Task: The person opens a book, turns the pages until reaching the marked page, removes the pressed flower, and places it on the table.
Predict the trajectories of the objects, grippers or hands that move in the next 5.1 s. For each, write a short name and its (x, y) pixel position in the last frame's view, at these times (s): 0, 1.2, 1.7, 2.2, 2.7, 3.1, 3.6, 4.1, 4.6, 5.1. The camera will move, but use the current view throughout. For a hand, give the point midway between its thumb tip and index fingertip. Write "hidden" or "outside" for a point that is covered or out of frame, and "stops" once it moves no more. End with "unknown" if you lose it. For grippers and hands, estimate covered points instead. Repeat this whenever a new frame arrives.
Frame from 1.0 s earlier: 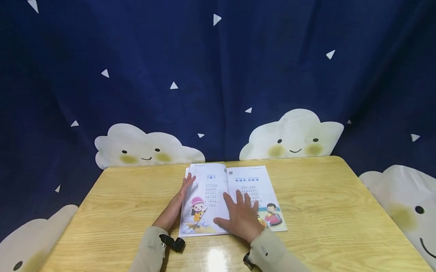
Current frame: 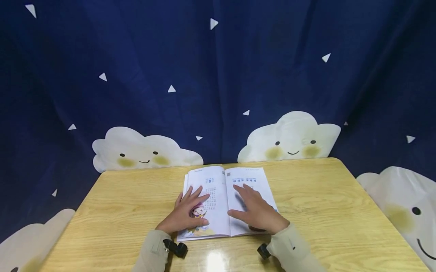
right hand: (233, 199) (266, 212) (265, 215) (265, 215) (262, 212) (260, 206) (259, 197) (246, 213) (240, 204) (230, 203)

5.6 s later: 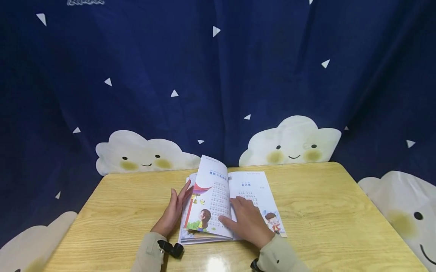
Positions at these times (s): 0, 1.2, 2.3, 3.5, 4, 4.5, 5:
left hand: (185, 185) (186, 184) (208, 202) (212, 212) (213, 211) unknown
right hand: (227, 208) (221, 212) (220, 213) (251, 202) (261, 212) (262, 216) (262, 216)

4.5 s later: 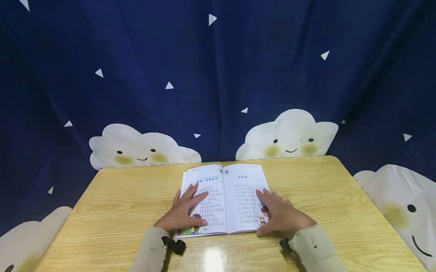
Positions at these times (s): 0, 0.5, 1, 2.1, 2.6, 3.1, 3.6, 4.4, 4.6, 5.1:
right hand: (258, 210) (258, 211) (256, 209) (253, 186) (247, 188) (230, 213) (223, 220) (211, 231) (211, 233) unknown

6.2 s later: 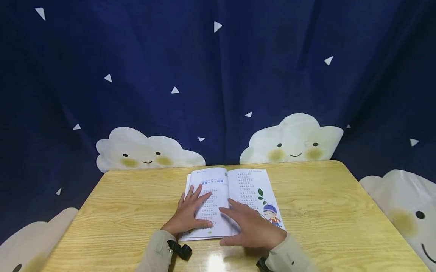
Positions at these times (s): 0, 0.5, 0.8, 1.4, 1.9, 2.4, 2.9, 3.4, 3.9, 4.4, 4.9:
pressed green leaf sprig: (261, 196) (261, 196) (261, 196) (261, 196) (263, 195) (260, 197) (260, 198) (265, 194) (285, 188) (302, 193) (307, 193)
right hand: (222, 224) (259, 193) (271, 198) (272, 207) (271, 207) (271, 207) (272, 206) (278, 203) (298, 200) (318, 204) (320, 203)

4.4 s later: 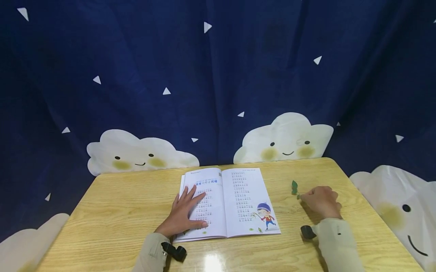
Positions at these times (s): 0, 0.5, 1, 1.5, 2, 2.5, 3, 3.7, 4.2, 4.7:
children's book with yellow cover: (224, 202) (224, 202) (224, 202) (224, 202) (224, 202) (224, 202) (224, 202) (227, 202) (249, 199) (250, 199)
right hand: (310, 201) (312, 200) (312, 200) (314, 201) (314, 200) (312, 201) (305, 197) (282, 212) (286, 216) (288, 215)

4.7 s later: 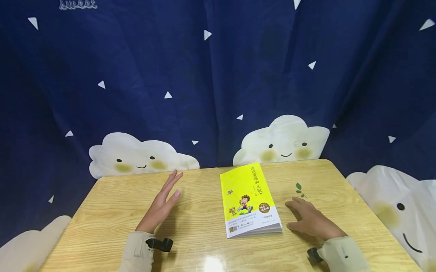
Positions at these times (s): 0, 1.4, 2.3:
children's book with yellow cover: (249, 199) (248, 202) (241, 204)
right hand: (287, 215) (259, 214) (251, 222)

